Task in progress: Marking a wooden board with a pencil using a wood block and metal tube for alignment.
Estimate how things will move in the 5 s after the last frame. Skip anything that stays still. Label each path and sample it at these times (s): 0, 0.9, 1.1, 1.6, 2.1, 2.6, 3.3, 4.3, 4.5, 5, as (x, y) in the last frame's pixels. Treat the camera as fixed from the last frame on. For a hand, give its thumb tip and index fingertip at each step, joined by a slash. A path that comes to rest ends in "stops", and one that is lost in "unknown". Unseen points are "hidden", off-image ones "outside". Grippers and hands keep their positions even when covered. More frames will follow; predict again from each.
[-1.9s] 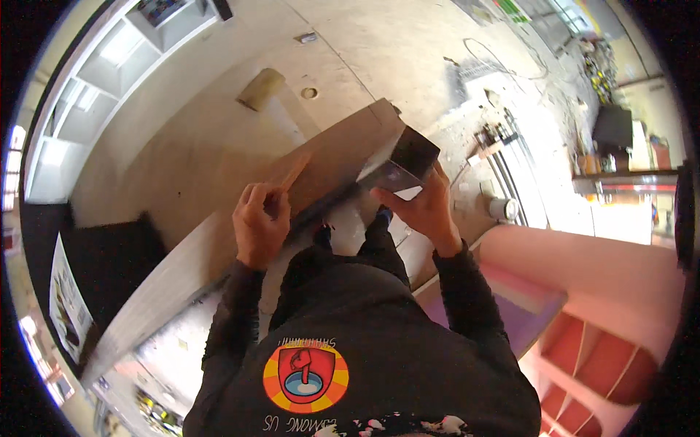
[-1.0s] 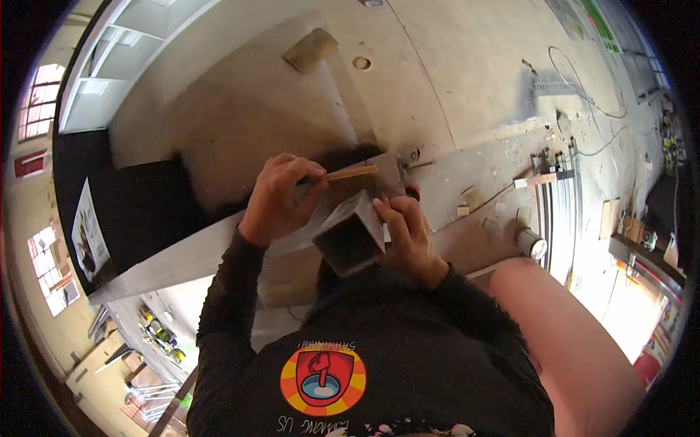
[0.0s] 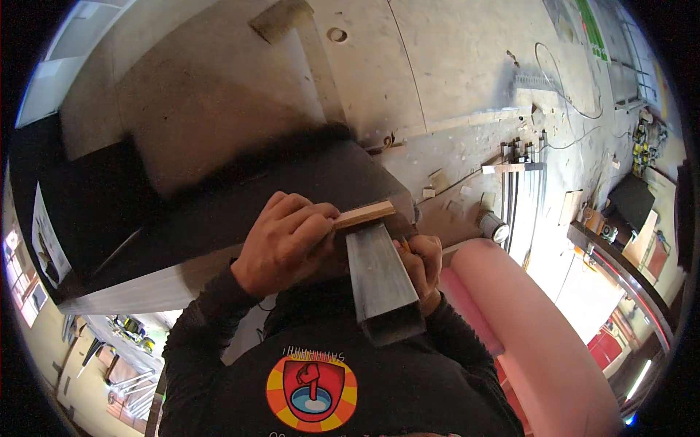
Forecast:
square metal tube: (382, 282) (372, 280) (358, 279) (314, 261) (292, 225) (297, 215) (289, 208) (403, 212) (419, 207) (409, 226)
small wood block: (363, 215) (357, 216) (350, 215) (330, 199) (327, 171) (340, 170) (331, 164) (365, 181) (370, 175) (359, 190)
short yellow pencil: (405, 244) (397, 238) (394, 234) (376, 223) (366, 209) (365, 204) (385, 208) (380, 151) (379, 151) (367, 171)
left hand: (327, 235)/(328, 225) (324, 238)/(323, 232) (318, 235)/(319, 229) (299, 218)/(297, 211) (285, 201)/(279, 191) (295, 200)/(293, 185) (284, 198)/(278, 187) (337, 195)/(342, 177) (349, 185)/(345, 179) (355, 235)/(354, 176)
right hand: (390, 249)/(392, 241) (388, 242)/(386, 234) (384, 245)/(385, 232) (357, 242)/(374, 228) (337, 229)/(365, 213) (332, 222)/(364, 207) (339, 232)/(380, 214) (385, 168)/(380, 160) (385, 162)/(383, 158) (370, 185)/(380, 180)

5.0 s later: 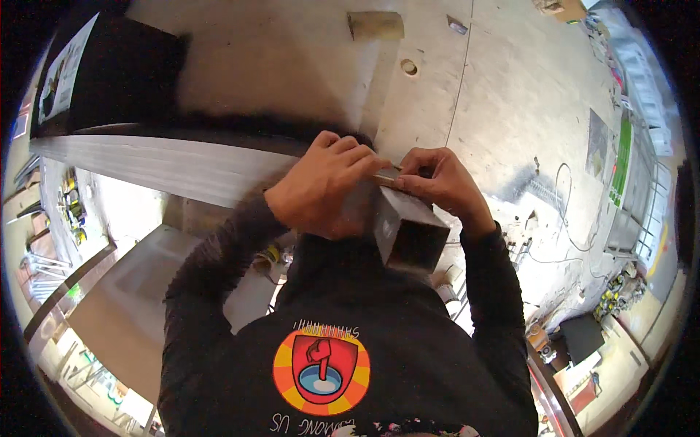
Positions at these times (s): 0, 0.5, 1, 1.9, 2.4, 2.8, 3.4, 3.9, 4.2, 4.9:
square metal tube: (408, 229) (389, 247) (359, 239) (416, 179) (488, 177) (500, 171) (432, 161) (453, 169) (437, 181) (461, 191)
small wood block: (383, 179) (375, 192) (381, 189) hidden hidden hidden hidden hidden hidden hidden
short yellow pencil: (397, 168) (391, 176) (435, 155) hidden hidden hidden hidden (407, 155) (391, 170) hidden
left hand: (355, 217)/(388, 164) (354, 221)/(377, 181) (343, 211)/(373, 176) (398, 193)/(410, 159) (408, 173)/(419, 138) (416, 169)/(423, 133) (422, 172)/(433, 129) (404, 186)/(409, 144) (388, 191)/(395, 148) (397, 209)/(415, 152)
right hand: (394, 179)/(402, 181) (385, 191)/(393, 193) (440, 173)/(429, 161) (415, 217)/(425, 205) (394, 167)/(403, 149) (407, 160)/(413, 143) (412, 130)/(418, 105) (417, 153)/(412, 146) (400, 161)/(395, 161) (396, 173)/(390, 175)

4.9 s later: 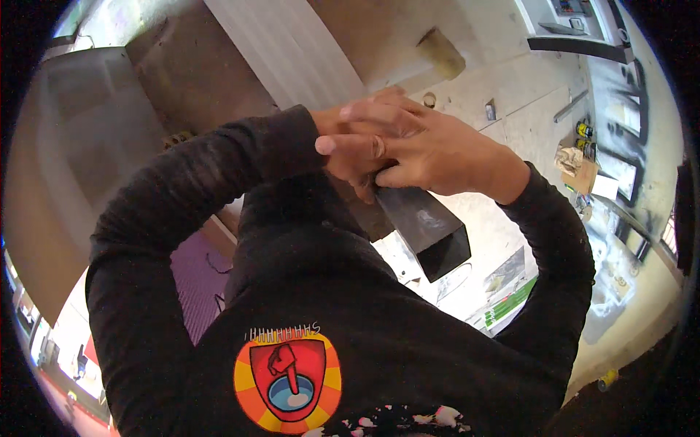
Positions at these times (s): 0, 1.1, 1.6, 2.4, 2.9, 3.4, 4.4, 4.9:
square metal tube: (424, 227) (431, 227) (430, 213) (402, 188) (406, 173) (419, 158) (362, 107) (380, 125)
short yellow pencil: hidden hidden hidden (386, 232) (359, 207) (366, 198) (351, 185) hidden
left hand: (361, 202)/(412, 170) (386, 173)/(422, 152) (377, 195)/(431, 164) (356, 178)/(400, 152) (359, 171)/(401, 141) (374, 165)/(413, 148) (321, 134)/(352, 131) (350, 146)/(374, 143)
right hand: (398, 176)/(393, 173) (399, 172)/(397, 166) (423, 149)/(419, 145) (385, 239)/(392, 232) (357, 212)/(367, 211) (365, 202)/(372, 202) (344, 189)/(354, 195) (339, 177)/(356, 179)

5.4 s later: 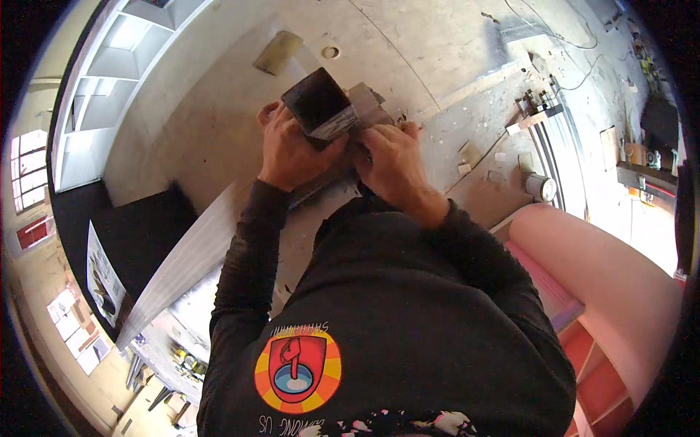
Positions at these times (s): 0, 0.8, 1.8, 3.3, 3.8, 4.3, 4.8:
square metal tube: (320, 106) (319, 98) (323, 99) (353, 79) (357, 73) (367, 55) (363, 56)
left hand: (339, 135)/(334, 108) (338, 132)/(331, 106) (342, 132)/(334, 108) (355, 120)/(340, 101) (357, 119)/(341, 96) (361, 102)/(339, 83) (358, 102)/(336, 86)
right hand: (359, 145)/(362, 137) (357, 140)/(360, 133) (427, 114)/(430, 113) (367, 134)/(361, 126) (376, 118)/(380, 116) (365, 145)/(354, 140) (353, 149)/(359, 147)

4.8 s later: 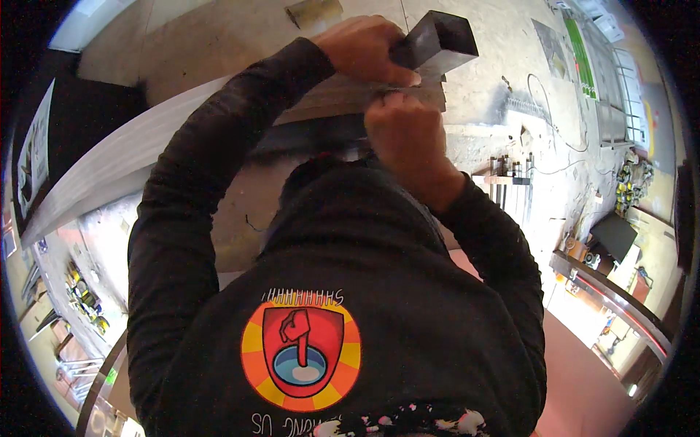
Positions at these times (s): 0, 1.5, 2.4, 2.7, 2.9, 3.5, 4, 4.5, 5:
square metal tube: (435, 45) (254, 4) (351, 53) (553, 10) (556, 10) (301, 34) (311, 10) (254, 80) (274, 74)
small wood block: hidden (291, 15) (332, 69) (350, 94) (342, 92) (250, 71) hidden hidden hidden
left hand: (408, 76)/(391, 53) (213, 50)/(224, 26) (279, 142)/(268, 107) (327, 168)/(316, 109) (323, 162)/(310, 111) (255, 128)/(226, 104) (272, 131)/(253, 100) (303, 118)/(277, 85) (315, 109)/(280, 62)
right hand: (377, 113)/(383, 114) (429, 174)/(425, 170) (397, 147)/(385, 132) (349, 188)/(338, 99) (337, 189)/(328, 97) (404, 153)/(393, 151) (396, 158)/(383, 154) (408, 150)/(392, 154) (377, 168)/(368, 172)

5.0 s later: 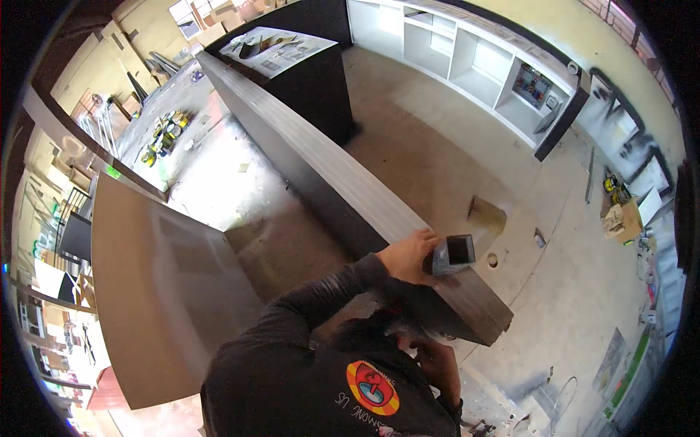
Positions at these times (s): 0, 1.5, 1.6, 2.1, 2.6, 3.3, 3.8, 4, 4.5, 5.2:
square metal tube: (453, 253) hidden hidden hidden hidden hidden (457, 246) (457, 246) (457, 246) (462, 239)
metal triangle speed square: hidden hidden hidden hidden (236, 50) (241, 40) (268, 100) (221, 141) (267, 240) (434, 343)
left hand: (434, 282)/(447, 239) (218, 214)/(212, 217) (216, 196)/(210, 198) (211, 110)/(206, 110) (239, 59)/(239, 59) (244, 42)/(242, 40) (250, 76)/(257, 80) (227, 115)/(232, 126) (297, 184)/(293, 193) (451, 269)/(458, 240)
right hand: (423, 347)/(415, 343) (249, 214)/(249, 214) (244, 196)/(243, 195) (230, 121)/(230, 119) (237, 89)/(241, 86) (223, 95)/(228, 93) (216, 145)/(220, 139) (204, 167)/(211, 171) (237, 259)/(232, 269) (405, 371)/(398, 358)

